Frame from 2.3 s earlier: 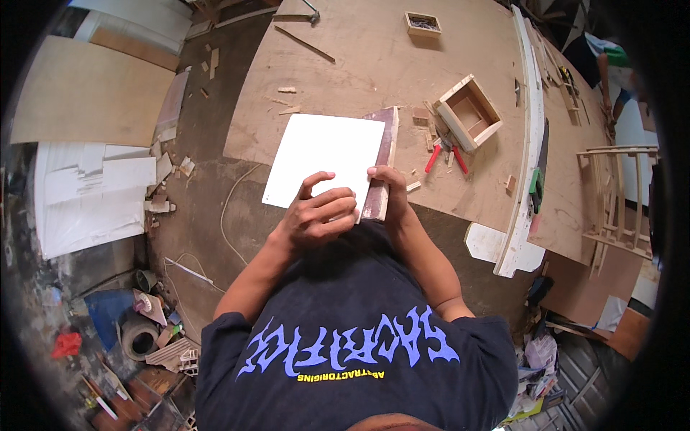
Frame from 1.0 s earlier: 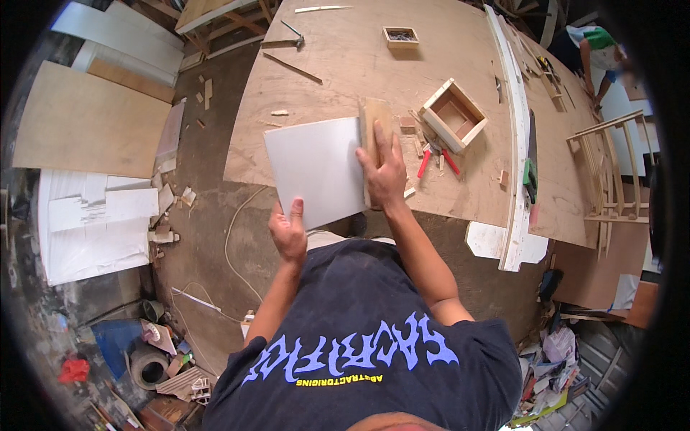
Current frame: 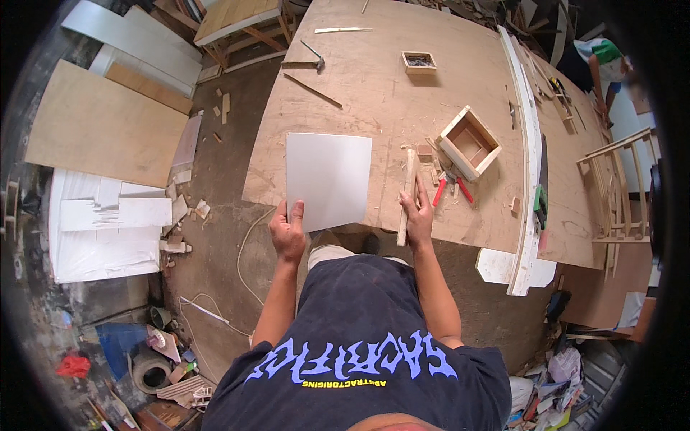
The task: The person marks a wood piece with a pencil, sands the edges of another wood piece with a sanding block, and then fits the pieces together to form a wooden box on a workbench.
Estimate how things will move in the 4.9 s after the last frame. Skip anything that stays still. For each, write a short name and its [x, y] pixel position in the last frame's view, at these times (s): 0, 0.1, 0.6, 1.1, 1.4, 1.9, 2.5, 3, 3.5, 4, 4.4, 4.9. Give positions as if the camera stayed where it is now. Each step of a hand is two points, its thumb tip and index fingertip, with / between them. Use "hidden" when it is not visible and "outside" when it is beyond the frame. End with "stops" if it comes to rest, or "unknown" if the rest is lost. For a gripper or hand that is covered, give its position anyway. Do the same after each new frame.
white square plywood panel: [328, 180] [325, 178] [296, 179] [303, 173] [306, 181] [280, 165] [277, 165] [276, 167] [282, 171] [273, 164] [272, 162] [274, 158]
wooden sanding block with maroon sandpaper: [408, 196] [404, 194] [369, 187] [330, 172] [339, 181] [303, 192] [313, 181] [308, 194] [332, 184] [305, 170] [303, 165] [338, 173]
left hand: [298, 201]/[302, 199] [296, 200]/[298, 197] [279, 193]/[280, 183] [299, 184]/[296, 174] [293, 193]/[295, 183] [278, 179]/[287, 175] [273, 175]/[280, 173] [270, 178]/[276, 178] [265, 179]/[270, 172] [260, 170]/[263, 162] [262, 169]/[264, 161] [256, 171]/[261, 163]
right hand: [404, 195]/[416, 176] [401, 194]/[413, 173] [365, 185]/[375, 166] [323, 174]/[343, 147] [329, 184]/[357, 157] [300, 216]/[307, 187] [311, 203]/[317, 178] [302, 213]/[308, 187] [322, 186]/[341, 169] [295, 173]/[311, 155] [291, 171]/[308, 151] [330, 170]/[345, 160]

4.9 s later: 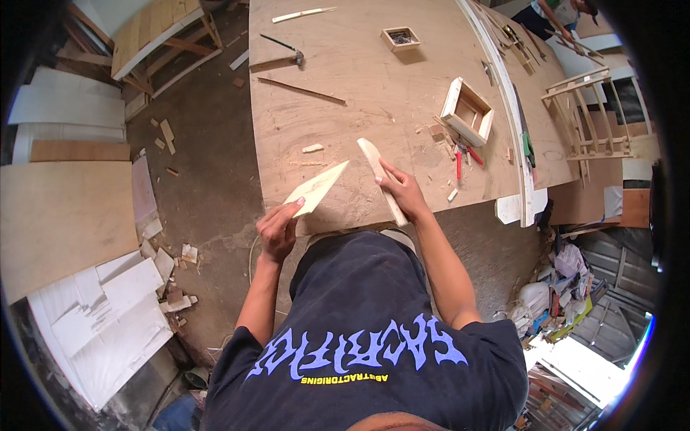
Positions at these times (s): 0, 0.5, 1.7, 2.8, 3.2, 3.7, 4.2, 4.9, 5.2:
white square plywood panel: [316, 190] [313, 206] [362, 203] [439, 203] [445, 197] [441, 195] [450, 208] [399, 195] [357, 200]
wooden sanding block with maroon sandpaper: [382, 181] [366, 178] [420, 189] [475, 178] [490, 175] [488, 176] [484, 200] [454, 174] [410, 194]
left hand: [297, 210]/[304, 201] [307, 224]/[316, 220] [329, 218]/[328, 211] [415, 240]/[426, 229] [412, 229]/[409, 217] [403, 230]/[406, 222] [438, 220]/[441, 214] [362, 221]/[365, 213] [353, 211]/[356, 203]
right hand: [376, 182]/[378, 164] [362, 195]/[358, 168] [433, 180]/[404, 172] [496, 175]/[457, 158] [509, 170]/[474, 151] [505, 183]/[467, 151] [496, 218]/[463, 166] [461, 181]/[436, 146] [406, 226]/[408, 172]

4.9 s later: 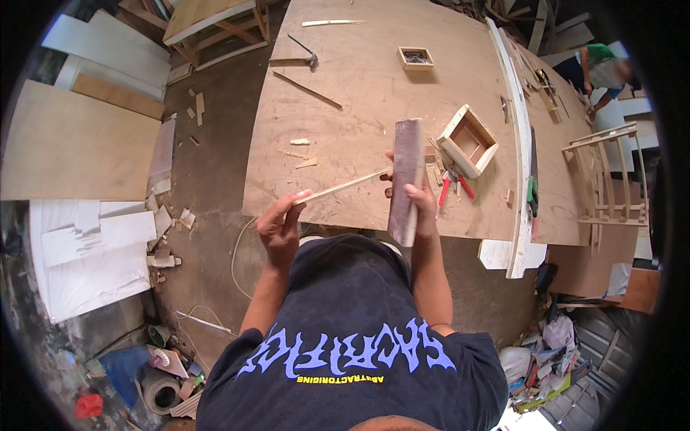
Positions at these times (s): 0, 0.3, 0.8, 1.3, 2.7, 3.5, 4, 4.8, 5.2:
white square plywood panel: [341, 187] [299, 182] [270, 169] [256, 134] [455, 157] [458, 145] [463, 161] [471, 176] [464, 200]
wooden sanding block with maroon sandpaper: [406, 181] [346, 185] [327, 168] [360, 196] [357, 179] stops
open wooden box frame: [467, 141] [467, 141] [467, 141] [467, 141] [467, 141] [460, 143] [454, 153] [410, 168] [406, 183]
left hand: [302, 204]/[303, 195] [294, 192]/[297, 184] [278, 178]/[281, 176] [233, 146]/[236, 140] [434, 154]/[426, 151] [440, 129]/[433, 125] [440, 145]/[434, 142] [427, 185]/[408, 171] [435, 203]/[422, 192]
right hand: [409, 187]/[398, 152] [337, 218]/[349, 164] [318, 188]/[327, 158] [349, 196]/[364, 177] [472, 173]/[470, 168] [469, 161]/[481, 164] [479, 175]/[477, 170] [492, 195]/[491, 189] [487, 221]/[490, 214]

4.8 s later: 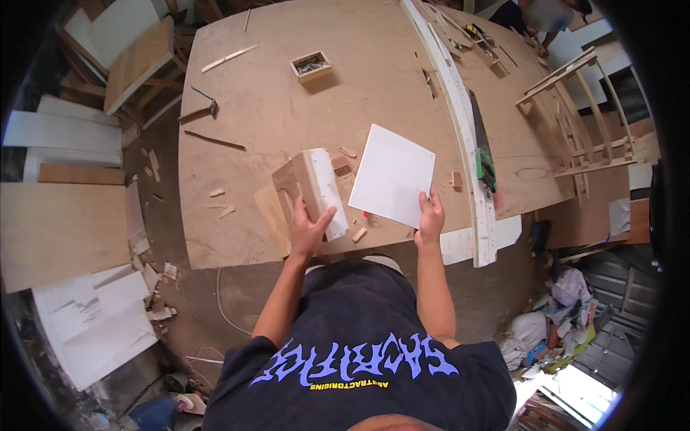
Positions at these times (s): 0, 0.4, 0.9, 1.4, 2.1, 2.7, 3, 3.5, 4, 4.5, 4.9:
white square plywood panel: [394, 176] [390, 206] [399, 196] [380, 199] [332, 203] stops
open wooden box frame: [310, 194] [324, 204] [329, 206] [321, 206] [324, 215] [327, 212] [324, 214] [320, 221] stops
left hand: [331, 208]/[314, 195] [363, 214]/[347, 207] [350, 237]/[340, 217] [335, 226]/[331, 214] [304, 221]/[295, 208] [302, 223]/[292, 211] [303, 223]/[294, 211] [300, 225]/[296, 212] [303, 220]/[295, 208] [298, 225]/[293, 212] [300, 230]/[293, 215]
right hand: [422, 191]/[424, 182] [420, 223]/[426, 212] [420, 218]/[422, 211] [405, 217]/[409, 208] [356, 216]/[371, 198] [353, 214]/[369, 196] [356, 215]/[368, 194] [357, 209]/[369, 190] [364, 216]/[368, 201] [365, 233]/[367, 215] [358, 238]/[364, 218]

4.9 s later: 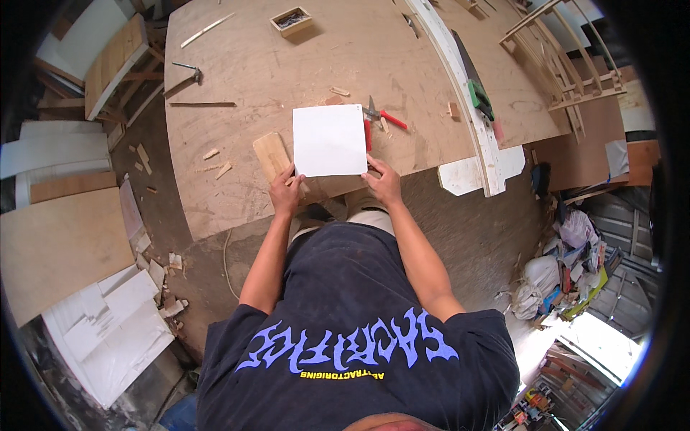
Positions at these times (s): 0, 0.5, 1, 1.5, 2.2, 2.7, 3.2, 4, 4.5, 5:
white square plywood panel: [330, 140] [328, 135] [329, 136] [333, 140] [333, 141] [332, 142] [322, 132] [310, 139] [310, 140] [322, 138]
left hand: [303, 176]/[294, 163] [293, 161]/[292, 151] [283, 106]/[287, 106] [300, 171]/[294, 163] [307, 181]/[299, 173] [302, 181]/[297, 172] [291, 171]/[287, 163] [277, 171]/[275, 169] [264, 124]/[266, 125] [280, 138]/[277, 136]
right hand: [364, 176]/[368, 155] [371, 165]/[377, 152] [365, 147]/[369, 131] [366, 159]/[372, 144] [360, 168]/[372, 141] [362, 175]/[369, 156] [354, 165]/[360, 146] [360, 160]/[366, 143] [344, 138]/[345, 117] [352, 158]/[360, 129]

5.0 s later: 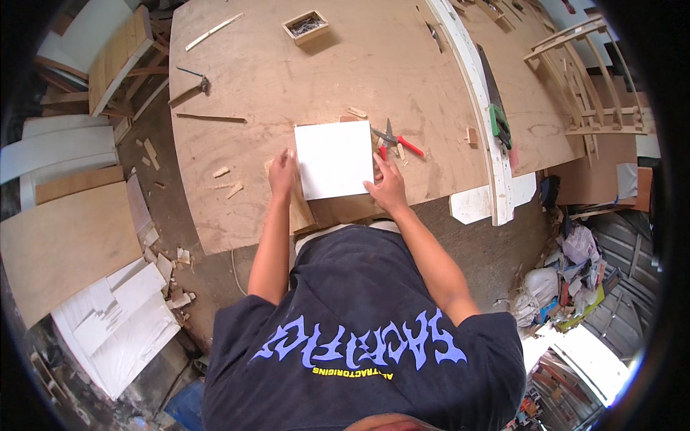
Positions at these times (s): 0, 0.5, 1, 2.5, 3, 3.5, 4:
white square plywood panel: [335, 159] [338, 159] [337, 157] [317, 150] [316, 155] [319, 152] [319, 148]
left hand: [292, 156]/[289, 152] [309, 199]/[303, 182] [306, 196]/[302, 182] [283, 142]/[278, 136] [279, 143]/[274, 140] [290, 142]/[277, 133] [300, 139]/[289, 126]
right hand: [365, 184]/[375, 154] [360, 196]/[378, 165] [361, 195]/[374, 171] [343, 130]/[355, 114] [346, 127]/[349, 114] [351, 131]/[351, 119] [351, 132]/[351, 120]

